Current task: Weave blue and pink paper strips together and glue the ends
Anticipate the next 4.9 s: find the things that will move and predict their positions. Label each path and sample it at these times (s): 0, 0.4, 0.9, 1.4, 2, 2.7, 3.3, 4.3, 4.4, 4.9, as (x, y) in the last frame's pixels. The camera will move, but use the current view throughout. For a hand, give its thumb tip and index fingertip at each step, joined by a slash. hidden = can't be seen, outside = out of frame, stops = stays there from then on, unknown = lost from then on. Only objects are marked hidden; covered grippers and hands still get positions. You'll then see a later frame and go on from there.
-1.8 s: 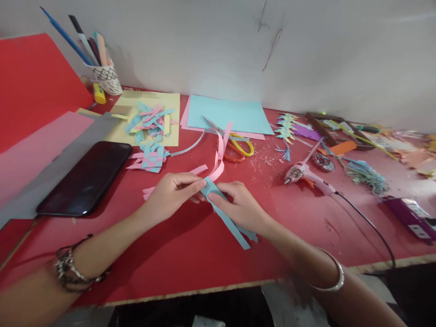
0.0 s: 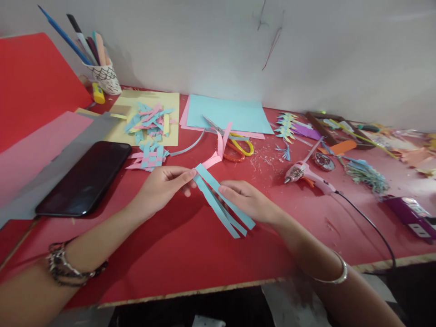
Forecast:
blue and pink paper strip weave: (213, 188) (220, 202) (217, 207) (211, 211) (206, 208) (206, 209) (206, 211) (207, 226) stops
folded blue paper strip: (189, 148) (189, 148) (189, 148) (189, 148) (193, 147) (222, 77) (259, 172) (251, 137) (249, 136) (245, 140)
left hand: (198, 173)/(196, 188) (208, 183)/(204, 199) (209, 188)/(200, 204) (207, 184)/(199, 202) (203, 185)/(192, 200) (203, 183)/(191, 198) (204, 185)/(192, 200) (210, 199)/(201, 212) stops
right hand: (217, 186)/(221, 203) (213, 189)/(215, 203) (211, 196)/(223, 208) (215, 202)/(229, 217) (210, 128)/(199, 123) (227, 66)/(216, 63) (237, 110)/(234, 97) (262, 103)/(253, 91) (261, 102)/(252, 90) (256, 108)/(246, 101)

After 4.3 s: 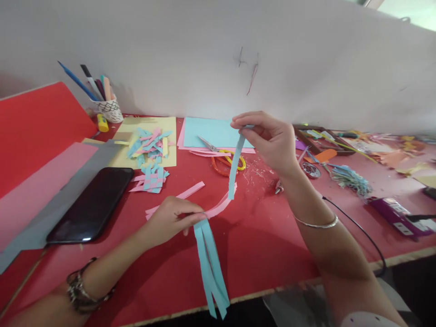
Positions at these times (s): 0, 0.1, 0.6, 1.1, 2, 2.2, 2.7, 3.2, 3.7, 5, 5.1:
blue and pink paper strip weave: (206, 241) (206, 243) (205, 239) (205, 239) (205, 231) (207, 229) (206, 225) (206, 223) (204, 222) (199, 209) (202, 209)
folded blue paper strip: (236, 161) (234, 160) (232, 162) (231, 164) (228, 163) (229, 164) (227, 182) (215, 184) (215, 194) (201, 196) (204, 197)
left hand: (207, 215)/(201, 228) (207, 216)/(200, 230) (206, 214)/(200, 227) (206, 214)/(201, 226) (200, 205)/(198, 216) (203, 204)/(198, 215) (202, 203)/(197, 207) (199, 198)/(196, 207) (199, 197)/(197, 206) (194, 186)/(193, 192) (196, 184)/(195, 192)
right hand: (243, 133)/(234, 126) (243, 131)/(233, 125) (239, 135)/(230, 132) (238, 137)/(228, 135) (238, 133)/(234, 128) (237, 135)/(233, 133) (224, 152)/(216, 152) (218, 155)/(201, 164) (216, 166)/(205, 172) (209, 171)/(198, 176) (209, 170)/(200, 175)

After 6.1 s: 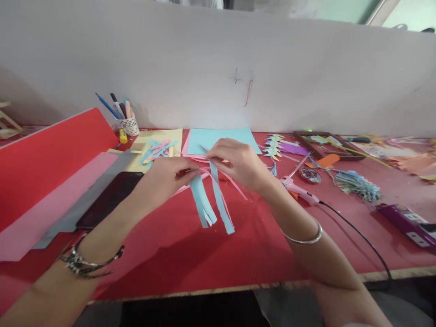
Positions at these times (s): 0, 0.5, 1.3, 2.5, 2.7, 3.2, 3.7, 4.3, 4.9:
folded blue paper strip: (219, 195) (215, 196) (204, 192) (204, 192) (205, 194) (204, 194) (205, 188) (205, 188) (205, 196)
left hand: (201, 171)/(200, 176) (196, 172)/(196, 178) (207, 170)/(200, 178) (199, 168)/(200, 174) (199, 167)/(199, 173) (199, 169)/(199, 174) (199, 173)/(186, 184) (199, 173)/(196, 180) (200, 178)/(184, 191)
right hand: (213, 158)/(206, 165) (217, 161)/(208, 167) (207, 165)/(203, 170) (203, 166)/(195, 170) (202, 167)/(196, 171) (202, 167)/(196, 171) (205, 163)/(204, 168) (204, 165)/(204, 169) (204, 169)/(203, 172)

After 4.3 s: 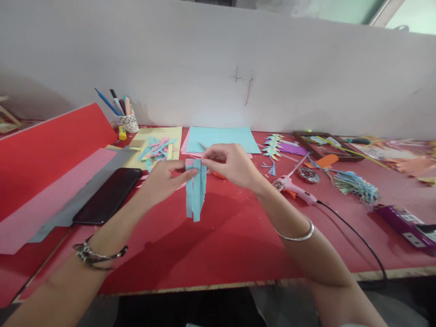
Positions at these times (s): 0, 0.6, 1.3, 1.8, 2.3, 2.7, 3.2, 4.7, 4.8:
blue and pink paper strip weave: (193, 183) (193, 187) (193, 188) (197, 189) (196, 193) (197, 197) (199, 201) (206, 221) (204, 221)
folded blue paper strip: (203, 184) (203, 192) (203, 199) (206, 199) (205, 202) (207, 205) (209, 208) hidden hidden
left hand: (197, 169)/(194, 177) (198, 175)/(182, 187) (197, 169)/(199, 167) (195, 169)/(186, 183) (196, 174)/(177, 188) (197, 175)/(182, 188) (199, 175)/(190, 185) (187, 218)/(187, 223) (183, 215)/(184, 217)
right hand: (202, 161)/(202, 165) (202, 165)/(201, 169) (201, 167)/(201, 171) (202, 168)/(199, 172) (201, 170)/(197, 173) (199, 172)/(194, 177) (197, 172)/(193, 174) (197, 213)/(198, 218) (195, 210)/(190, 209)

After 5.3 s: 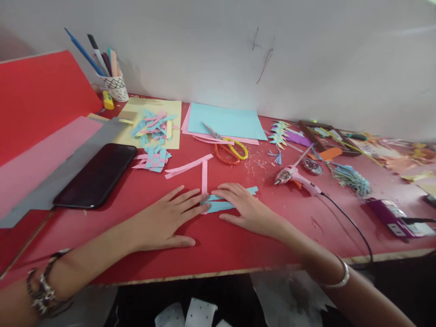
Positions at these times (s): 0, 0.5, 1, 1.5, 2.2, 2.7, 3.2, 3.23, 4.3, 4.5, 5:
folded blue paper strip: hidden (217, 199) (218, 197) (221, 196) (224, 196) stops
left hand: (198, 242)/(210, 206) (193, 254)/(205, 212) (186, 254)/(204, 216) stops
right hand: (219, 214)/(211, 195) (224, 213)/(219, 202) (231, 203)/(225, 199) (236, 205)/(229, 200) (240, 201)/(243, 206) (238, 199)/(246, 209) (239, 208)/(241, 210) (238, 207)/(241, 210) (247, 200)/(242, 196) (251, 199)/(246, 193) (242, 199)/(238, 198)

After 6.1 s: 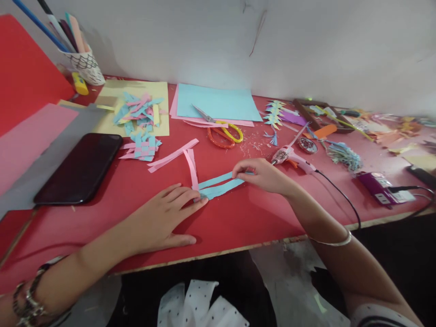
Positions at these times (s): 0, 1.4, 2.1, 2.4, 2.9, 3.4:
folded blue paper strip: (221, 178) (207, 184) (210, 184) (209, 183) (224, 176) (224, 176)
right hand: (239, 175)/(234, 180) (218, 190)/(211, 193) (217, 186)/(211, 186) (212, 188)/(208, 189) (223, 194)/(221, 193) (220, 201)/(219, 194)

